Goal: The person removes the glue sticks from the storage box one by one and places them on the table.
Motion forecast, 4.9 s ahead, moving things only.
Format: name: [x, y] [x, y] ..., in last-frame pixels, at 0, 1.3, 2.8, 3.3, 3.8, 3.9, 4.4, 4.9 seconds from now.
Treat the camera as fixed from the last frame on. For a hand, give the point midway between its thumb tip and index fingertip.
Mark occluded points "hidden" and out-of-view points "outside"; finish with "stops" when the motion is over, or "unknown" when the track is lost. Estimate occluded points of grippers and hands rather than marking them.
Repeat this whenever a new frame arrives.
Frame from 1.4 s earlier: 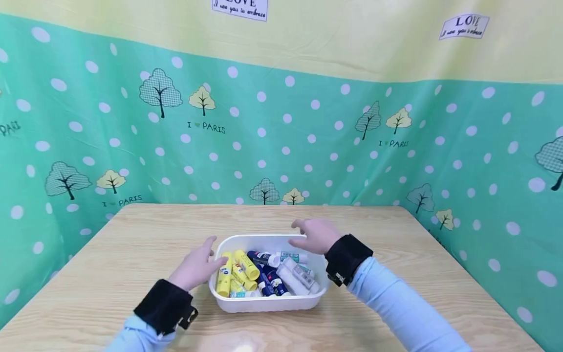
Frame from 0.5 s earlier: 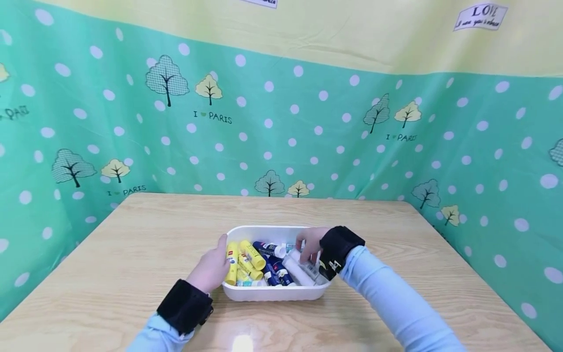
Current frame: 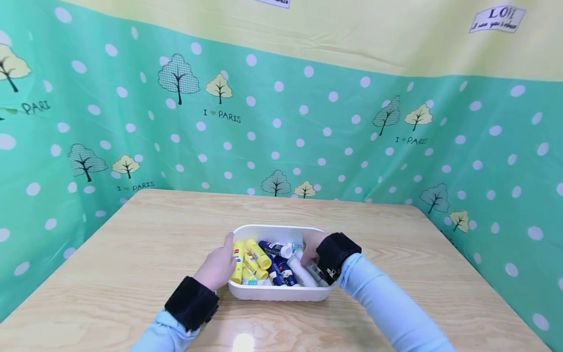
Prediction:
white glue stick with printed label: [309, 266] [305, 256] [350, 242] [347, 250] [345, 257] stops
right hand: [303, 264] [295, 250] [344, 230] [341, 240] [340, 249] stops

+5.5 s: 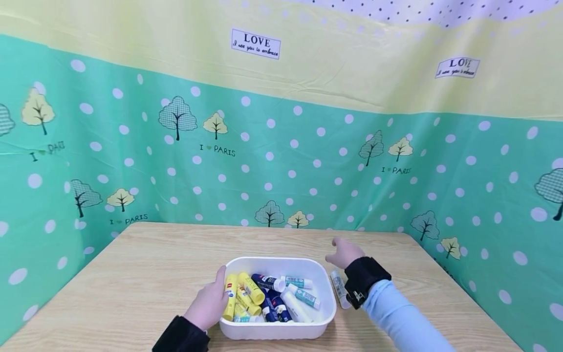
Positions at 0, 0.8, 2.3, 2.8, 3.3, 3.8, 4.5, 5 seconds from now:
dark blue glue stick: [268, 284] [268, 284] [260, 281] [269, 278] [282, 267] [311, 257] [350, 269] [354, 285]
right hand: [327, 253] [260, 266] [262, 283] [268, 286] [279, 272] [307, 261] [347, 270] [355, 287]

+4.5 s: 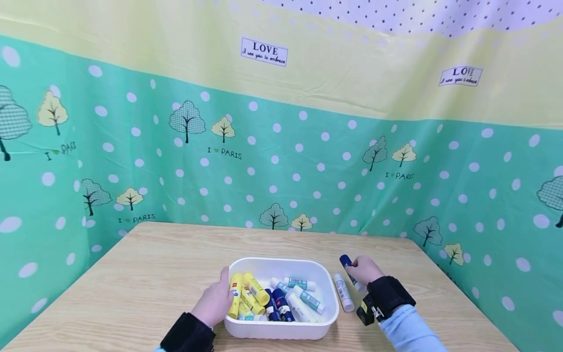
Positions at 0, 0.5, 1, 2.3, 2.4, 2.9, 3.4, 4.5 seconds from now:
dark blue glue stick: [352, 271] [356, 287] [353, 288] stops
right hand: [349, 272] [356, 290] [352, 289] [350, 282] [351, 282] [356, 284] [348, 268] [279, 256]

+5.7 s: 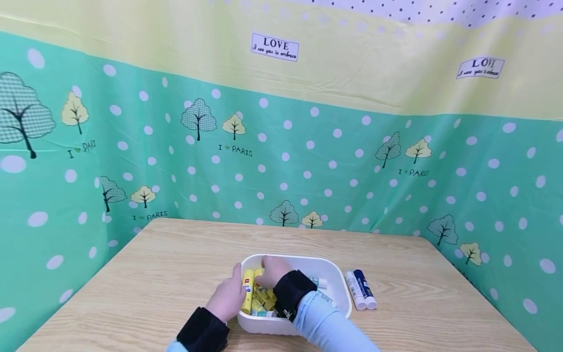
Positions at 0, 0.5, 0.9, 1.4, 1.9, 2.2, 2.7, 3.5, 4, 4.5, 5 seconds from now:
yellow glue stick: [266, 286] [266, 288] [266, 288] [266, 287] [266, 287] [265, 285] [271, 276] [315, 261] [348, 263] [370, 273] [377, 281]
right hand: [255, 278] [255, 281] [256, 281] [257, 281] [257, 281] [256, 280] [261, 269] [304, 253] [340, 255] [363, 263] [373, 273]

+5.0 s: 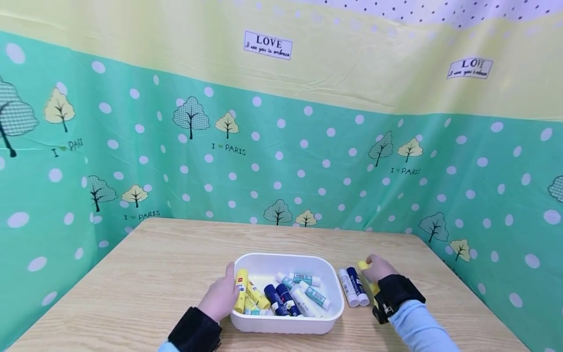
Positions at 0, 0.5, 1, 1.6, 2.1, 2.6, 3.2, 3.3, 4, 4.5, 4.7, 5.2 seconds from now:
yellow glue stick: [369, 279] [367, 283] [367, 283] [366, 283] [366, 284] [356, 285] stops
right hand: [365, 270] [362, 275] [363, 276] [363, 277] [363, 277] [360, 274] [350, 260] [341, 255] [300, 254] [291, 272] [293, 284] [294, 301]

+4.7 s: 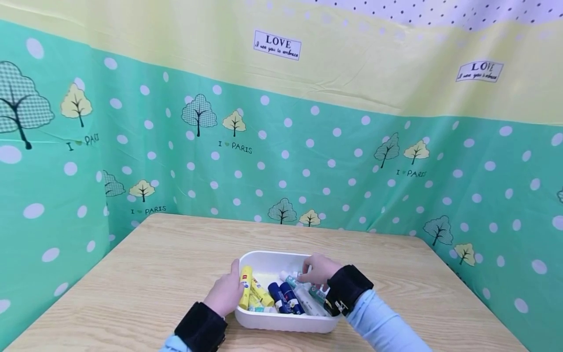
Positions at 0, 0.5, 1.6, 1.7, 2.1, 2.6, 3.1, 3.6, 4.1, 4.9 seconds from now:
plain white glue stick: [309, 300] [309, 301] [308, 301] [308, 300] [308, 293] [307, 288] [313, 274] [337, 264] [359, 271] [364, 281]
right hand: [297, 283] [298, 299] [295, 298] [295, 296] [294, 288] [293, 281] [299, 265] [325, 252] [350, 257] [357, 269]

